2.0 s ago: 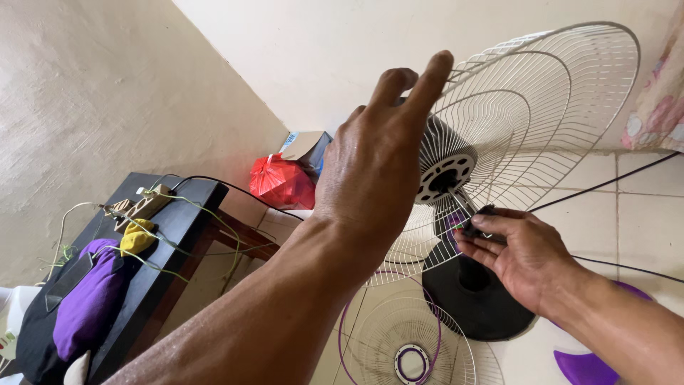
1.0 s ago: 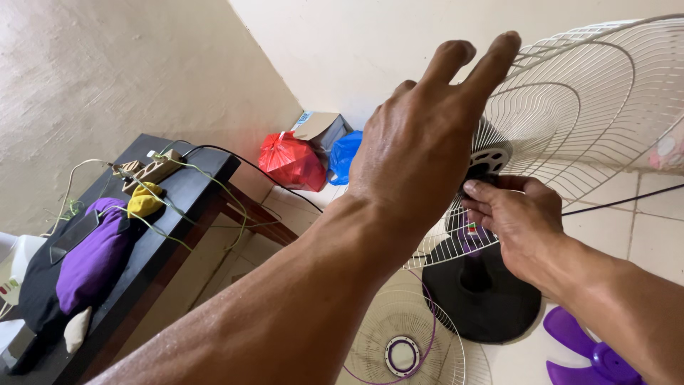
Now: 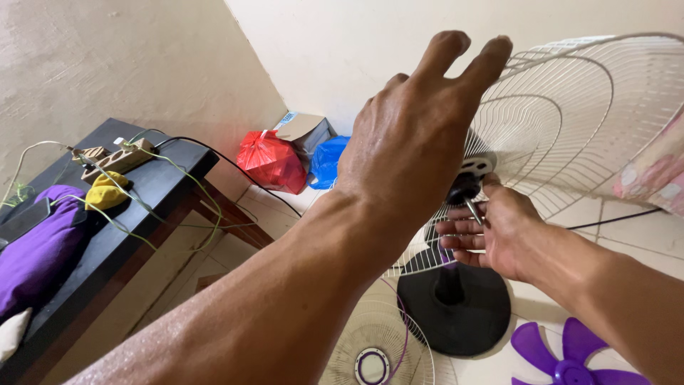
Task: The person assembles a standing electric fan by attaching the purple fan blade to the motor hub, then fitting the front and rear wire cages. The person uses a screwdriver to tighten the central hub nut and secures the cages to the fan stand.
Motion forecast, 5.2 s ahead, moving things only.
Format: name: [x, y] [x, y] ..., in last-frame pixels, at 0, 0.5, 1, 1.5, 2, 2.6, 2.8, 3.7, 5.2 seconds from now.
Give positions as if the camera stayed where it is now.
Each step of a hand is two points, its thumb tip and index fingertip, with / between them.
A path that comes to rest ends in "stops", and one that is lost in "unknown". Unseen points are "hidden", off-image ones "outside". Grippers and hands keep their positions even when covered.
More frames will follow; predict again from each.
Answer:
white wire rear fan cage: [502, 155] [506, 151] [502, 156] [500, 151] [498, 150] [502, 154] [492, 160] [475, 169] [465, 184]
left hand: [439, 116]/[505, 31] [437, 118]/[498, 37] [436, 104]/[495, 40] [445, 105]/[489, 50] [435, 100]/[482, 41] [444, 105]/[493, 55] [428, 98]/[478, 28] [320, 233]/[332, 196] [329, 239]/[340, 220]
right hand: [485, 185]/[453, 218] [467, 186]/[464, 183] [460, 185]/[458, 183] [459, 174]/[471, 174] [466, 183]/[472, 185] [465, 188]/[464, 185] [478, 190]/[460, 185] [488, 190]/[473, 190] [501, 202]/[483, 204]

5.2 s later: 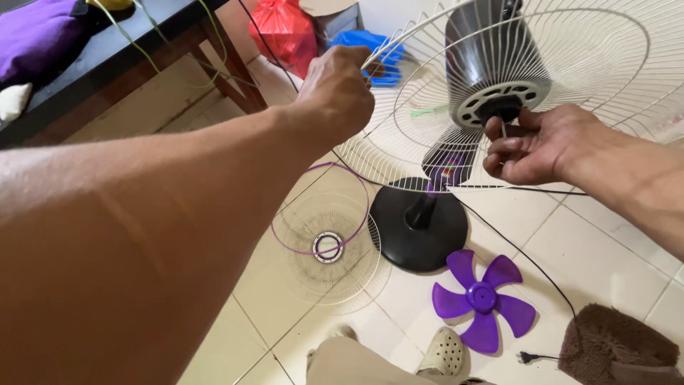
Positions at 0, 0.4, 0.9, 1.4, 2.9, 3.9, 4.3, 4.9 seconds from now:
black plastic lock nut: [499, 109] [445, 186] stops
white wire rear fan cage: [502, 91] [519, 102] [454, 208] stops
purple fan blade: [482, 296] [482, 296] [482, 296] [482, 296] [403, 277] [421, 302] [423, 292] [431, 277]
black round blade cap: hidden hidden hidden hidden [453, 296] [440, 293] [446, 279] [451, 279]
left hand: [354, 86]/[370, 74] [371, 100]/[383, 76] [369, 246]/[345, 208] [392, 299]/[378, 287] [357, 271]/[357, 274] [399, 262]/[400, 263] [426, 278]/[437, 279] [434, 293]/[440, 294]
right hand: [526, 122]/[510, 116] [555, 130]/[519, 165] [540, 261]/[529, 273] [482, 294]/[479, 299] [454, 309]/[456, 291] [441, 287]/[440, 287] [451, 277]/[444, 275] [457, 278]/[442, 270]

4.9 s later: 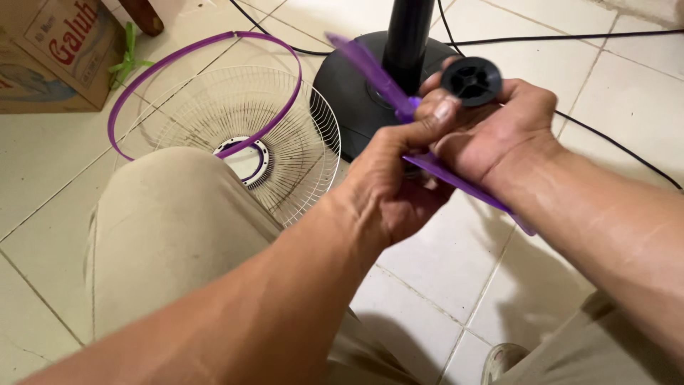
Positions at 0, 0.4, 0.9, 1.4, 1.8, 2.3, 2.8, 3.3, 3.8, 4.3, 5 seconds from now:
purple fan blade: [417, 123] [382, 79] [493, 40] hidden hidden hidden hidden hidden hidden hidden hidden
black round blade cap: [470, 82] [539, 20] outside hidden hidden hidden hidden hidden hidden hidden hidden
left hand: [439, 105]/[449, 121] [396, 171]/[406, 104] unknown
right hand: [488, 77]/[450, 64] outside unknown

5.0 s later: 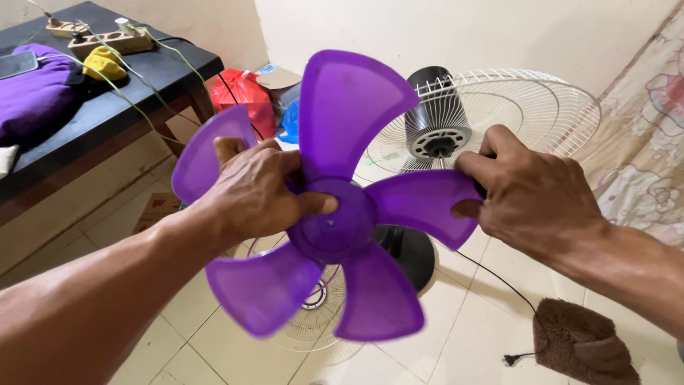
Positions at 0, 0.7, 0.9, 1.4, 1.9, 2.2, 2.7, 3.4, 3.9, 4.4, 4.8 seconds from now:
purple fan blade: [331, 219] [325, 249] [339, 209] [323, 191] [347, 205] [364, 202] [347, 196] [373, 263] [411, 232] [462, 320] [458, 270]
black round blade cap: hidden hidden [463, 169] [493, 221] [501, 210] [496, 211] [519, 186] [558, 191] [584, 195] [590, 224] [534, 246]
left hand: [328, 209]/[308, 187] [342, 249]/[328, 216] [369, 246]/[351, 199] [262, 220]/[257, 235] [301, 166]/[282, 161] [320, 161]/[291, 158] [330, 141]/[302, 123] [422, 218]/[418, 199] [393, 225]/[371, 145] [404, 267]/[417, 258] [443, 271]/[448, 268]
right hand: [464, 207]/[462, 166] [438, 180]/[448, 187] [429, 194]/[445, 195] [449, 229]/[462, 224] [464, 229]/[499, 159] [469, 216]/[495, 202] [466, 204]/[498, 193] [492, 185]/[510, 194] [546, 216]/[554, 220] [549, 220]/[553, 213] [475, 278]/[482, 287]

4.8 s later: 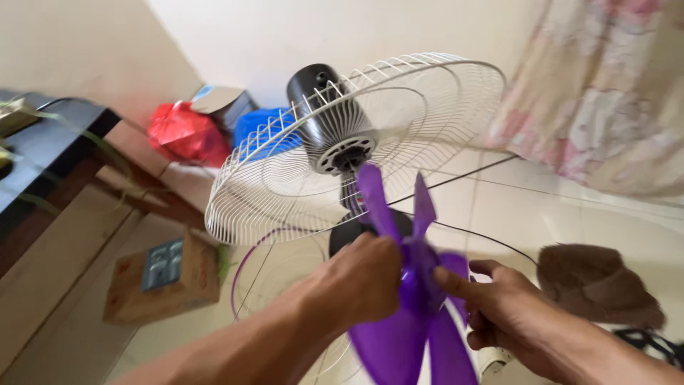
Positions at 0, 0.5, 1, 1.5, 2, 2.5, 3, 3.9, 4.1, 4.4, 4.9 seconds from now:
white wire rear fan cage: [351, 144] [351, 144] [351, 144] [339, 133] [333, 129] [337, 133] [335, 142] [377, 121] stops
purple fan blade: [419, 278] [436, 214] [413, 208] [399, 202] [400, 201] [380, 176] [375, 176] [383, 162] stops
black round blade cap: [485, 232] [451, 254] [435, 235] [421, 216] [419, 220] [398, 198] [390, 196] [407, 190] [418, 198] [413, 213] [392, 189]
left hand: [394, 296]/[401, 287] [393, 275]/[379, 279] [306, 175]/[275, 88] [259, 172]/[286, 114] [255, 169]/[286, 108] [274, 177]/[294, 124] [293, 184]/[295, 136] [376, 164]/[360, 175] [375, 160]/[362, 177] [375, 161]/[363, 181] [375, 162]/[363, 182]
right hand: [444, 276]/[458, 279] [452, 223]/[445, 236] [440, 200]/[444, 203] [426, 186]/[411, 197] [424, 189]/[404, 201] [413, 150]/[366, 171] [392, 168]/[380, 156] [410, 150]/[396, 172] [424, 166]/[408, 184] [431, 202]/[419, 209] [409, 192]/[394, 185]

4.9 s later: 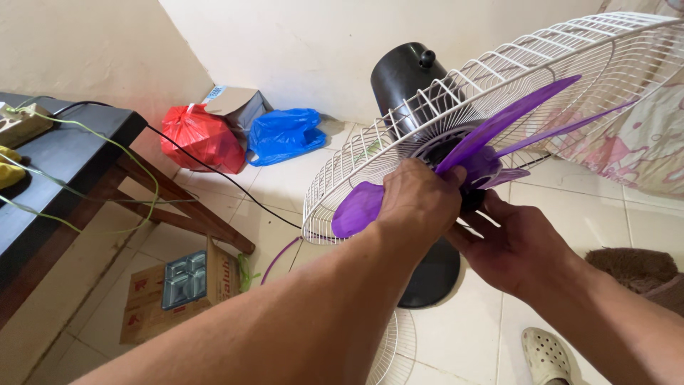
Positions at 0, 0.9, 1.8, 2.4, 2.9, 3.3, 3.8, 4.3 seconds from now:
white wire rear fan cage: [470, 120] [470, 120] [470, 120] [470, 120] [470, 120] [470, 120] [448, 123] [440, 126]
purple fan blade: [470, 165] [472, 162] [473, 157] [474, 156] [472, 159] [467, 161] [458, 167] [450, 170]
black round blade cap: [472, 199] [468, 194] [471, 190] [469, 188] [467, 187] [467, 187] [453, 196] [445, 198]
left hand: [462, 169]/[441, 193] [461, 168]/[439, 189] [459, 167]/[438, 186] [458, 164]/[440, 184] [457, 167]/[436, 185] [453, 170]/[436, 182] [436, 175]/[424, 185] [432, 197]/[421, 194]
right hand: [489, 202]/[471, 195] [478, 186]/[464, 186] [481, 188]/[473, 184] [489, 186]/[475, 182] [527, 194]/[505, 187] [497, 196]/[485, 193] [464, 198]/[449, 194] [457, 193]/[443, 191]

